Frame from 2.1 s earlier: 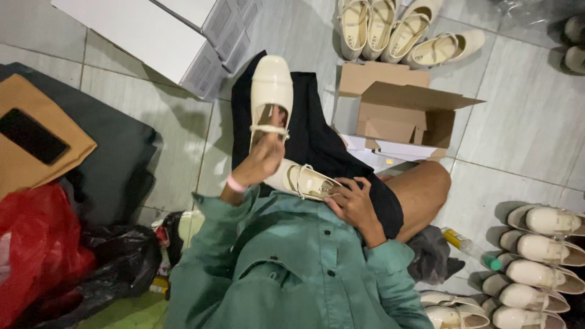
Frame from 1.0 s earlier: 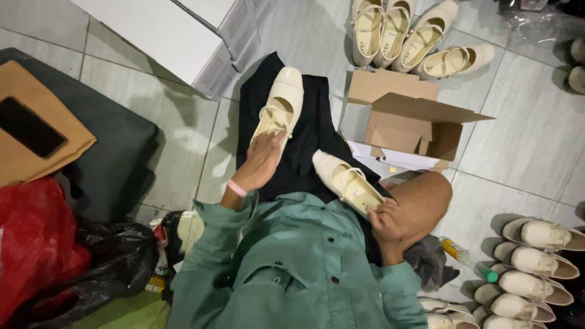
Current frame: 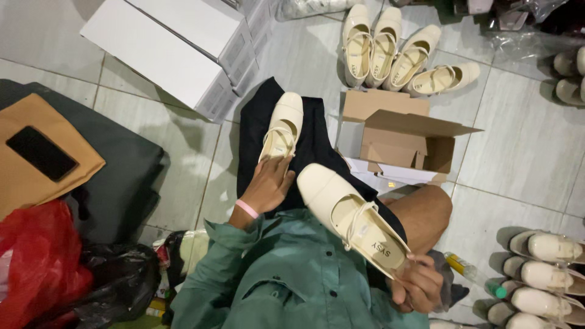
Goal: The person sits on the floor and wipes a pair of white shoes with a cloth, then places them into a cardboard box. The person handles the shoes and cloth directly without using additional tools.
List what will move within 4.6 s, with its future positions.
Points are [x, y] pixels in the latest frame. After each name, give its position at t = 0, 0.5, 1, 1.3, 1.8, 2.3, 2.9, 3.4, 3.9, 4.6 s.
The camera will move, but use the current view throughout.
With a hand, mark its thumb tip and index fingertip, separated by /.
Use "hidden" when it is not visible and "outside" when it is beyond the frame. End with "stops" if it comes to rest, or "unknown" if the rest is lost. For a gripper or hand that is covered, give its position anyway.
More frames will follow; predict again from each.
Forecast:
cream Mary Jane shoe: [353, 219] [339, 182] [324, 183] [326, 178] [343, 188] [403, 231] [426, 253] [419, 253] [412, 247] [411, 246]
grey wiping cloth: [448, 279] [448, 279] [448, 279] [448, 279] [448, 279] [439, 314] [470, 318] [468, 302] [450, 292] [451, 297]
small clear bottle with green cap: [473, 274] [473, 274] [473, 274] [473, 274] [473, 274] [473, 274] [473, 274] [482, 297] [473, 293] outside
left hand: [292, 175]/[290, 156] [295, 179]/[297, 175] [349, 189]/[345, 192] [348, 209]/[337, 181] [342, 232]/[347, 198] [378, 282]/[399, 244] [401, 283]/[421, 256] [376, 289]/[412, 259] [372, 280]/[392, 261] [379, 281]/[390, 269]
right hand: [392, 296]/[399, 274] [337, 220]/[345, 220] [412, 255]/[413, 255] [415, 304]/[415, 306] [417, 310]/[427, 307] outside outside [470, 293]/[489, 313] [466, 296]/[476, 309] [476, 323]/outside

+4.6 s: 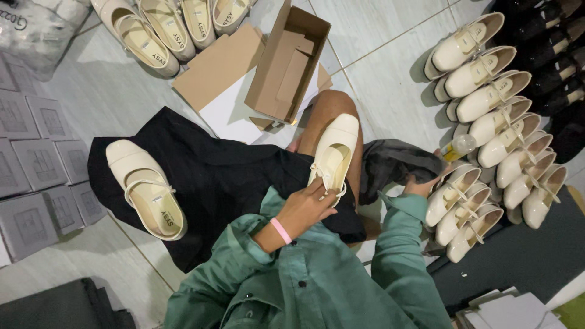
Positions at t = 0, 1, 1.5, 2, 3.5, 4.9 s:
grey wiping cloth: [397, 164] [382, 162] [380, 157] [380, 157] [383, 157] [383, 163]
small clear bottle with green cap: [455, 148] [427, 123] stops
right hand: [441, 146]/[447, 147] [337, 184]/[341, 179] [337, 186]/[342, 181] [335, 186]/[339, 182] [340, 181]/[348, 179] [348, 190]/[349, 188]

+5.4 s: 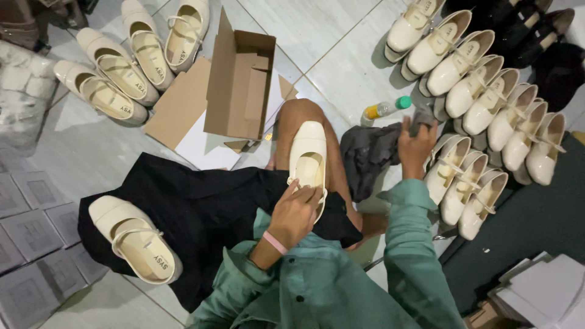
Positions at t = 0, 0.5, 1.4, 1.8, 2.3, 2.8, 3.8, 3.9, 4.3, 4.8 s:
cream Mary Jane shoe: [308, 170] [311, 169] [320, 168] [303, 170] [309, 167] [313, 166] [308, 176] stops
grey wiping cloth: [377, 151] [375, 147] [382, 143] [377, 142] [362, 154] [348, 146] [351, 154] [352, 147] [354, 154] [351, 150]
small clear bottle with green cap: [387, 108] [392, 111] [447, 126] [399, 105] [398, 111] stops
left hand: [316, 210]/[321, 193] [308, 211]/[318, 187] [340, 203]/[334, 195] [293, 208]/[308, 193] [319, 202]/[318, 185] [323, 211]/[320, 203] [319, 210]/[323, 198] [320, 211]/[324, 197] [320, 213]/[325, 203] [321, 210]/[323, 198]
right hand: [405, 120]/[418, 118] [401, 104]/[408, 106] [434, 123]/[421, 121] [415, 96]/[422, 103] [347, 180]/[352, 171] [325, 185]/[329, 181] [319, 191]/[327, 185] [319, 188]/[326, 180] [321, 191]/[328, 184] [322, 189]/[323, 184]

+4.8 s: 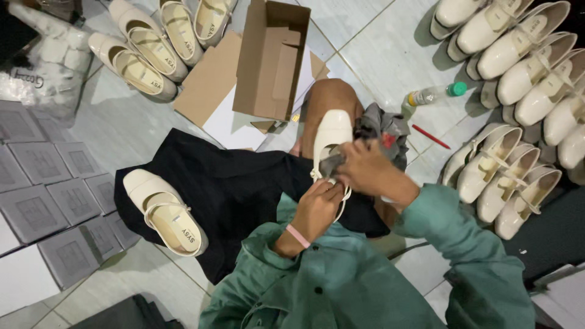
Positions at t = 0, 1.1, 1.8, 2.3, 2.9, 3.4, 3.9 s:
grey wiping cloth: [377, 135] [372, 138] [371, 135] [373, 137] [373, 136] [373, 136] [411, 131]
left hand: [340, 198]/[343, 186] [337, 200]/[340, 191] [336, 200]/[340, 191] [338, 201]/[340, 191] [336, 201]/[340, 190] [336, 200]/[337, 194] [323, 197]/[332, 187]
right hand: [342, 175]/[344, 170] [331, 177]/[335, 169] [333, 176]/[336, 169] [333, 178]/[334, 170] [337, 179]/[339, 170] [337, 181]/[345, 175] [484, 121]/[472, 126]

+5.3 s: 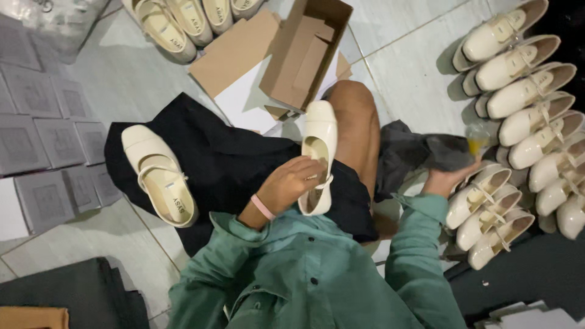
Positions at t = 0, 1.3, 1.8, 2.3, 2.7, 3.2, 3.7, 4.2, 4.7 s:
cream Mary Jane shoe: [317, 158] [350, 179] [351, 171] [347, 169] [346, 172] [349, 174] [350, 174] [353, 174] [357, 176]
grey wiping cloth: [419, 154] [423, 152] [404, 183] [395, 171] [412, 177] [406, 182] [411, 148] [410, 142] [418, 158]
small clear bottle with green cap: [477, 139] [455, 127] [438, 104] stops
left hand: [309, 186]/[320, 178] [354, 194]/[344, 176] [348, 186]/[351, 165] [332, 196]/[335, 174] [329, 195]/[332, 175] [328, 196]/[334, 176] [329, 196]/[337, 175] [333, 196]/[341, 177] [337, 197]/[345, 177]
right hand: [485, 150]/[470, 134] [462, 127]/[470, 132] [365, 198]/[374, 194] [350, 190]/[353, 184] [414, 180]/[419, 177] [411, 187]/[429, 184] [402, 119]/[403, 123] [409, 106]/[407, 106] [422, 163]/[435, 157]

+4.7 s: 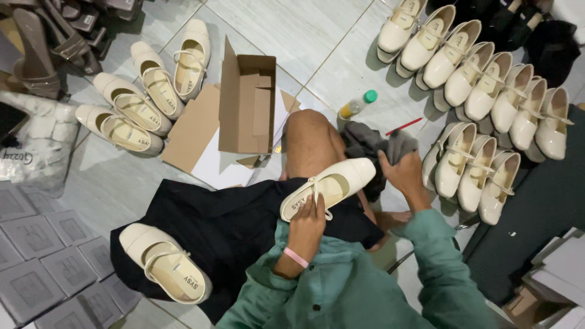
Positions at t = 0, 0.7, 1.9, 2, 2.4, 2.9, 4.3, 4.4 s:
cream Mary Jane shoe: [328, 188] [320, 182] [321, 181] [321, 180] [320, 178] [322, 184] [321, 185] [319, 180]
grey wiping cloth: [377, 150] [377, 170] [373, 168] [374, 168] [373, 165] [377, 169] [375, 167] [373, 166]
right hand: [382, 153]/[390, 143] [341, 200]/[336, 192] [332, 192]/[340, 187] [333, 190]/[338, 182] [331, 190]/[338, 185] [332, 193]/[337, 188] [330, 190]/[330, 179] [331, 190]/[337, 184]

